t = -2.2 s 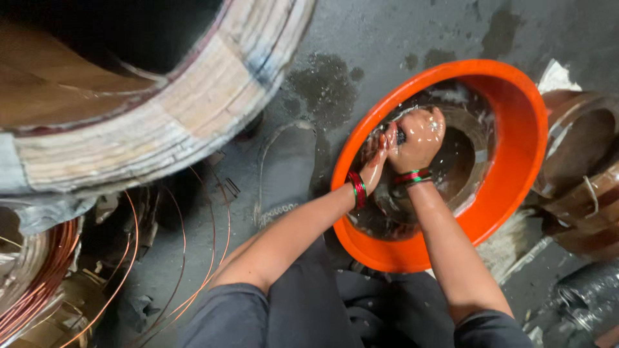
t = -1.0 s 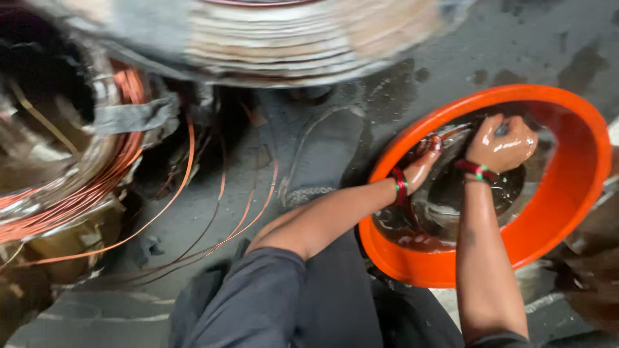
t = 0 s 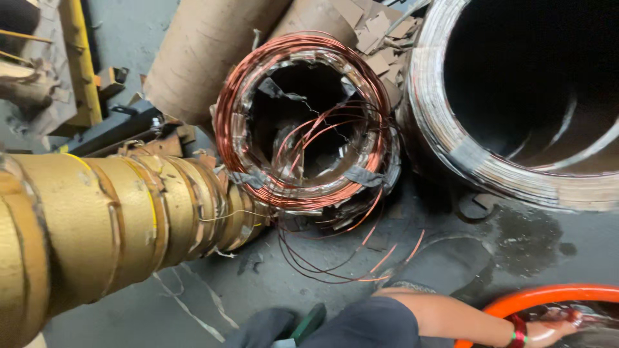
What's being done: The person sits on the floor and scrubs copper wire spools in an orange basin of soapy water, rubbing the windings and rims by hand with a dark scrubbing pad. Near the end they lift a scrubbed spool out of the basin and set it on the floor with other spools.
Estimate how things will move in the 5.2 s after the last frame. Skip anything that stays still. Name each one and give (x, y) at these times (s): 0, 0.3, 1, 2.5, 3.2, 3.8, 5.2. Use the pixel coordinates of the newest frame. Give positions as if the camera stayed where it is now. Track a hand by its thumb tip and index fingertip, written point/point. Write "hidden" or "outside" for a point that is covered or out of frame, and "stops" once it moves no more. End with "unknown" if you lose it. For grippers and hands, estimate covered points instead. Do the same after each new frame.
copper wire spool with brown rim: (595, 338) outside outside outside outside outside outside
left hand: outside/(604, 298) outside/(579, 319) (544, 319)/(557, 332) (527, 305)/(540, 315) (532, 314)/(550, 328) outside/(552, 320) (549, 319)/(567, 337)

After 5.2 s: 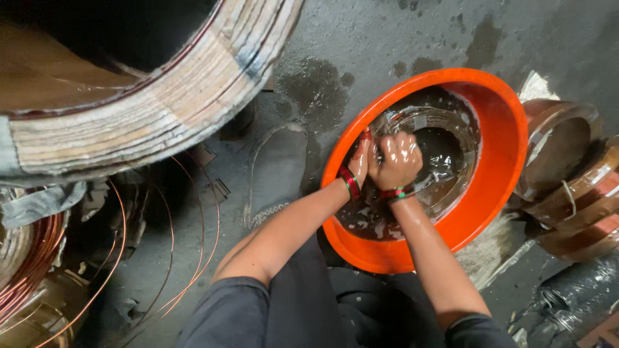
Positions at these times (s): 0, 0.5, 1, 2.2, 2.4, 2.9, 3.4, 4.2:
dark scrubbing cloth: (380, 155) (383, 147) hidden (409, 140) (436, 173) (402, 173) (411, 178) (375, 161)
left hand: (365, 128)/(381, 129) (368, 130)/(378, 120) (365, 131)/(384, 130) (379, 133)/(376, 120) (383, 136)/(380, 126) (382, 141)/(380, 128) (380, 139)/(381, 132) (369, 129)/(378, 129)
right hand: (375, 140)/(385, 140) (378, 134)/(386, 134) (372, 158)/(380, 159) (431, 115)/(432, 122) (464, 169)/(474, 178) (392, 172)/(409, 149) (431, 176)/(433, 152) (367, 153)/(379, 150)

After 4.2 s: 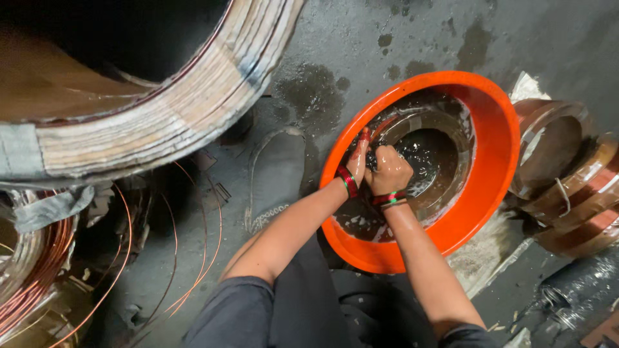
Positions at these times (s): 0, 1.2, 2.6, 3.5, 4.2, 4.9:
dark scrubbing cloth: (373, 162) (400, 121) (402, 121) (451, 121) (467, 157) (378, 130)
left hand: (367, 131)/(375, 131) (377, 128)/(386, 120) (363, 133)/(385, 138) (373, 139)/(375, 126) (375, 145)/(370, 129) (370, 134)/(377, 133)
right hand: (365, 155)/(376, 152) (394, 128)/(403, 123) (401, 127)/(411, 119) (444, 126)/(458, 124) (465, 153)/(478, 158) (377, 138)/(386, 131)

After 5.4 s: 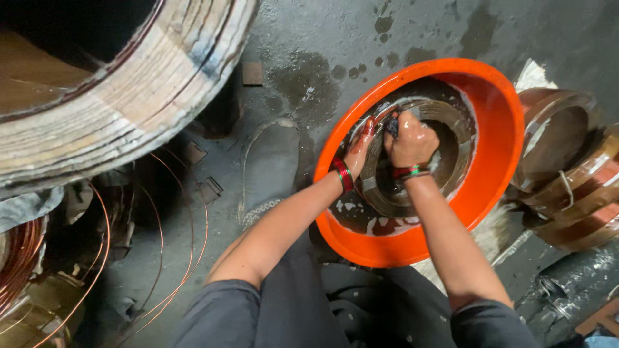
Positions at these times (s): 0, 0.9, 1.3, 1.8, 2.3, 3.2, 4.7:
copper wire spool with brown rim: (414, 158) (417, 156) (415, 156) (418, 155) (421, 157) (416, 155) (384, 154)
dark scrubbing cloth: (392, 127) (407, 136) (406, 147) (384, 155) hidden hidden (418, 176)
left hand: (368, 124)/(375, 120) (383, 132)/(379, 115) (379, 135)/(375, 116) (370, 122)/(380, 116) (363, 124)/(380, 118) (361, 123)/(367, 110) (343, 163)/(343, 120)
right hand: (395, 121)/(408, 115) (405, 136)/(418, 130) (392, 145)/(409, 137) (383, 166)/(391, 151) (369, 133)/(371, 109) (368, 142)/(373, 113) (433, 157)/(440, 154)

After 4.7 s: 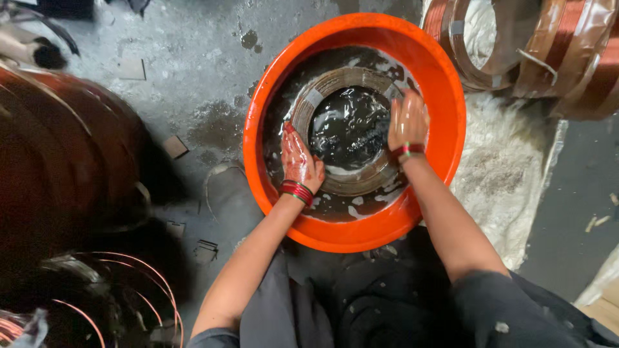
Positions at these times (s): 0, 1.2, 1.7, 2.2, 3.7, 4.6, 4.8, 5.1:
copper wire spool with brown rim: (348, 130) (341, 137) (341, 135) (348, 132) (375, 116) stops
dark scrubbing cloth: (363, 143) (363, 143) (363, 143) (364, 125) (292, 107) (292, 93) (307, 138) (286, 104)
left hand: (318, 160)/(291, 126) (306, 171)/(276, 133) (308, 166)/(278, 129) (332, 195)/(332, 169) (311, 132)/(333, 132) (312, 134)/(327, 126) (302, 134)/(319, 124) (309, 132)/(321, 120)
right hand: (396, 106)/(404, 98) (385, 112)/(404, 98) (361, 96)/(383, 65) (344, 174)/(327, 145) (310, 94)/(320, 92) (318, 85)/(327, 88) (315, 142)/(326, 144) (309, 97)/(323, 100)

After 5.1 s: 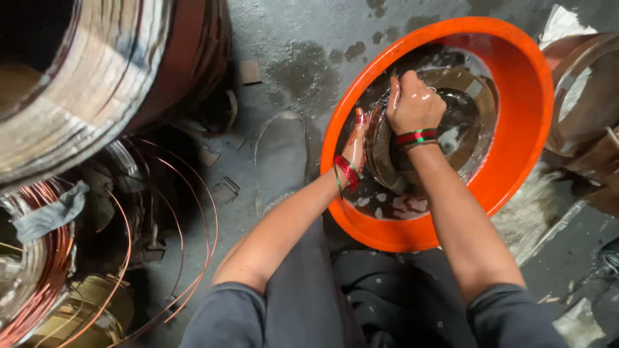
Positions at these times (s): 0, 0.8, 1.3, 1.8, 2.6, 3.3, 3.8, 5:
dark scrubbing cloth: (399, 82) (421, 108) (463, 69) (417, 135) (389, 138) (424, 84) (397, 116) (465, 155)
left hand: (362, 118)/(373, 111) (370, 122)/(383, 119) (400, 151)/(368, 110) (418, 112)/(413, 66) (372, 106)/(389, 105) (387, 107)/(395, 107) (384, 108)/(397, 105) (401, 116)/(421, 70)
right hand: (391, 84)/(402, 94) (433, 63)/(438, 65) (461, 61)/(468, 71) (404, 144)/(424, 114) (386, 137)/(393, 136) (426, 77)/(431, 83) (405, 92)/(413, 98) (513, 156)/(518, 155)

